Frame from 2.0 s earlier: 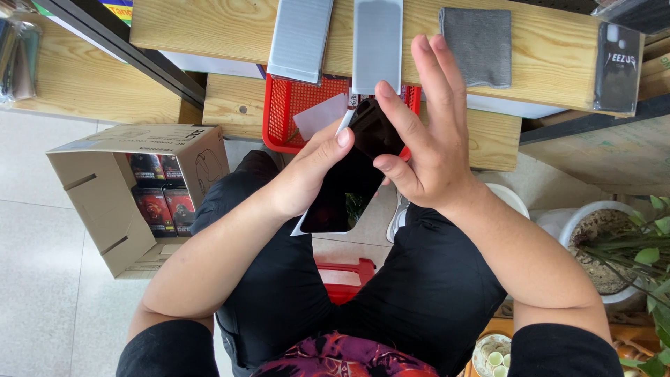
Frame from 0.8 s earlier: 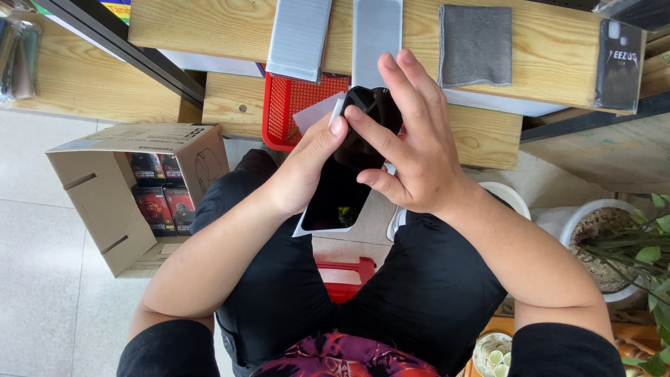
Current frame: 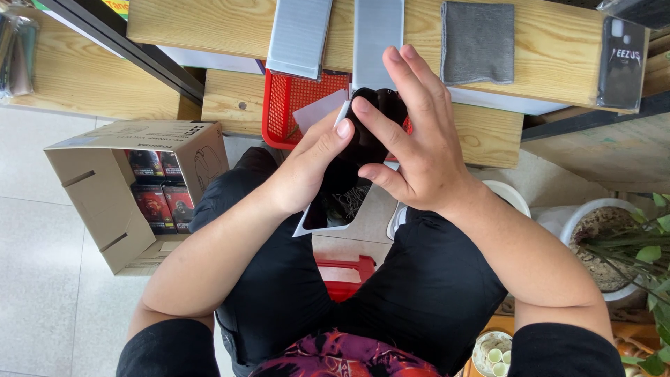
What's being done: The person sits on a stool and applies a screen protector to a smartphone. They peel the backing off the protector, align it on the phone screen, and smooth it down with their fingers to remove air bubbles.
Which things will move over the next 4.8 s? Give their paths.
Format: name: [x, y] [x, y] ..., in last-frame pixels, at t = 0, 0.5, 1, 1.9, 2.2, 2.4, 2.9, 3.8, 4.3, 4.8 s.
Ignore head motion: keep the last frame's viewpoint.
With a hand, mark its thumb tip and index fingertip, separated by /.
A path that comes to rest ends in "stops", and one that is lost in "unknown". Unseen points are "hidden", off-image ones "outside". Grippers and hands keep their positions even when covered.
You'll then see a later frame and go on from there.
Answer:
black glass screen protector: [349, 161] [348, 160] [348, 159] [347, 158] [344, 160] [342, 161] [344, 162] [374, 132] [364, 153] [368, 162]
white protector sleeve: [303, 229] [304, 231] [303, 231] [302, 231] [298, 235] [298, 236] [301, 238] [343, 221] [323, 224] [325, 238]
left hand: [351, 121]/[385, 126] [348, 117]/[389, 109] [345, 115]/[379, 123] [344, 115]/[379, 124] [337, 119]/[368, 133] [334, 121]/[374, 126] [328, 121]/[374, 129] [350, 81]/[415, 89] [370, 107]/[404, 111] [363, 119]/[405, 108]
right hand: [365, 173]/[356, 103] [363, 173]/[349, 105] [360, 177]/[345, 109] [358, 178]/[342, 113] [352, 179]/[338, 116] [353, 178]/[339, 115] [375, 155]/[370, 83] [416, 118]/[437, 29] [389, 137]/[383, 62] [398, 151]/[389, 72]

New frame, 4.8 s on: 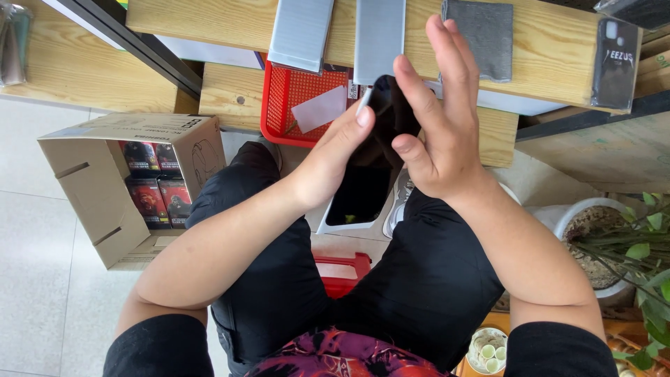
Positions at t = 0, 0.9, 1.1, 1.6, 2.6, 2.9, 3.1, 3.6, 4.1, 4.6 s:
black glass screen protector: [374, 153] [324, 102] [327, 102] [359, 129] [350, 120] [362, 141] [365, 148] [365, 138] [359, 129] [358, 127]
white protector sleeve: [330, 228] [305, 202] [307, 202] [334, 216] [334, 211] [331, 219] [329, 219] [336, 217] [340, 214] [340, 212]
left hand: [371, 109]/[411, 101] [271, 45]/[365, 73] [278, 41]/[368, 69] [329, 76]/[390, 103] [309, 65]/[382, 72] [345, 85]/[404, 89] [361, 99]/[403, 137] [342, 93]/[397, 102] [319, 83]/[389, 85] [316, 84]/[390, 88]
right hand: [405, 141]/[398, 63] [337, 241]/[293, 191] [343, 239]/[296, 193] [391, 162]/[360, 94] [353, 204]/[317, 143] [378, 175]/[350, 104] [391, 158]/[369, 84] [406, 135]/[400, 58] [404, 128]/[404, 52] [402, 124]/[411, 43]

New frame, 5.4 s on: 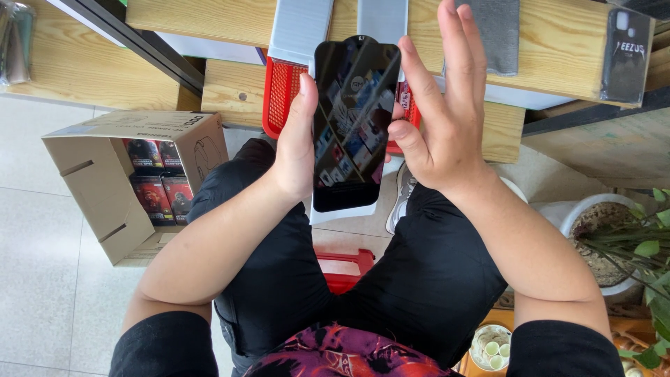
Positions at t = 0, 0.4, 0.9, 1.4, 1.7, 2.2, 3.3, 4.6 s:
black glass screen protector: [353, 124] [346, 117] [323, 105] [308, 95] [304, 93] [294, 90] [293, 91] [301, 94]
white protector sleeve: [341, 213] [345, 210] [342, 202] [334, 192] [332, 191] [329, 182] [319, 184] [313, 192]
left hand: [303, 77]/[390, 85] [292, 66]/[321, 42] [260, 55]/[354, 53] [237, 48]/[346, 56] [233, 50]/[341, 55] [222, 48]/[324, 48] [222, 50]/[324, 49] [234, 47]/[337, 59]
right hand: [400, 131]/[402, 44] [397, 137]/[386, 55] [381, 157]/[364, 78] [378, 178]/[353, 104] [378, 189]/[355, 117] [384, 204]/[360, 135] [363, 226]/[328, 172] [355, 231]/[313, 183]

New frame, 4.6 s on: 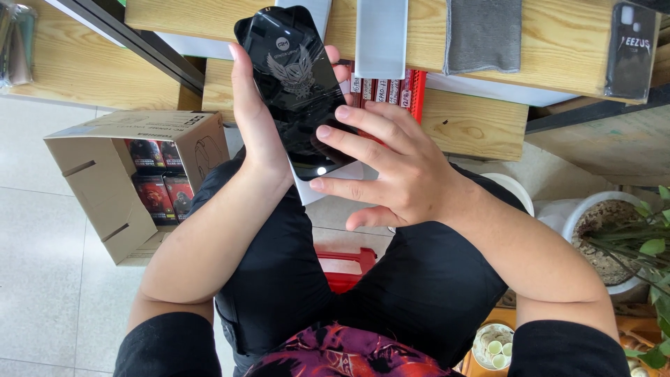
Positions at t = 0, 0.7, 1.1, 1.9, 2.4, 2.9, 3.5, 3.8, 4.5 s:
black glass screen protector: [297, 92] [294, 91] [294, 95] [284, 89] [284, 89] [302, 99] [353, 141] [328, 115] [359, 164]
white protector sleeve: [311, 192] [314, 188] [311, 187] [315, 180] [317, 182] [305, 203] [312, 224] [318, 214] [306, 218]
left hand: [229, 46]/[334, 57] [226, 43]/[330, 56] [229, 45]/[329, 58] [215, 42]/[315, 48] [213, 44]/[319, 48] [237, 49]/[346, 69] [325, 90]/[388, 101] [278, 57]/[356, 61] [360, 117]/[408, 111]
right hand: [353, 231]/[310, 183] [359, 227]/[323, 177] [358, 224]/[324, 174] [372, 214]/[344, 156] [371, 203]/[355, 145] [338, 234]/[296, 185] [401, 144]/[394, 56] [336, 240]/[293, 185] [399, 143]/[387, 61]

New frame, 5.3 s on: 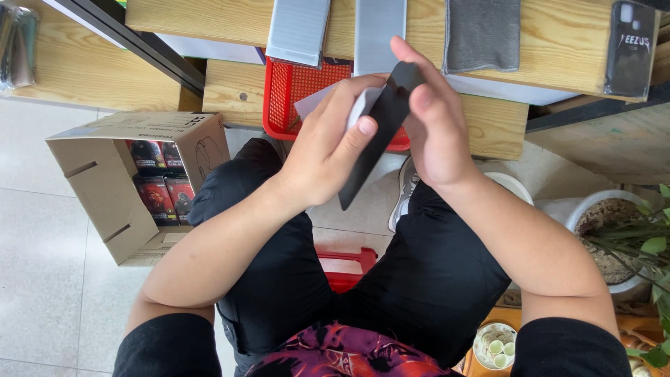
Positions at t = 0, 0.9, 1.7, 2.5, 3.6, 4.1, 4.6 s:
black glass screen protector: [381, 132] [441, 118] [442, 118] [477, 104] [448, 81] [392, 95] hidden
white protector sleeve: [359, 108] [343, 122] [345, 122] [359, 114] [344, 121] [354, 117] [341, 129]
left hand: [370, 119]/[385, 85] [352, 90]/[366, 100] [353, 91]/[351, 99] [361, 111]/[363, 108] [358, 112]/[368, 107] [374, 110]/[366, 104] [362, 102]/[356, 113]
right hand: [417, 88]/[395, 44] [514, 62]/[431, 21] [516, 55]/[435, 17] [597, 82]/[537, 27] [544, 52]/[518, 39] [445, 81]/[436, 48] [361, 123]/[356, 79]

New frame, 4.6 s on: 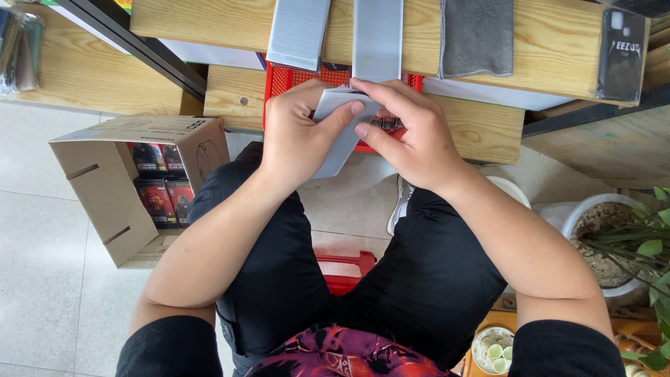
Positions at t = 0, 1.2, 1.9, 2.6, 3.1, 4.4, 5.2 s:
white protector sleeve: [338, 131] [356, 74] [315, 4] outside outside [298, 32] [298, 32]
white protector sleeve: [377, 35] [377, 35] [377, 35] [385, 24] [387, 36] [366, 176] [341, 328]
left hand: [359, 104]/[353, 115] [345, 97]/[339, 58] [313, 9]/outside [330, 32]/outside [337, 40]/outside [329, 67]/[389, 22] [310, 248]/[382, 222]
right hand: [358, 125]/[353, 82] [349, 132]/[349, 147] [357, 144]/[353, 127] [351, 69]/[394, 16] [360, 64]/[410, 21] [342, 152]/[332, 162] [336, 296]/[352, 310]

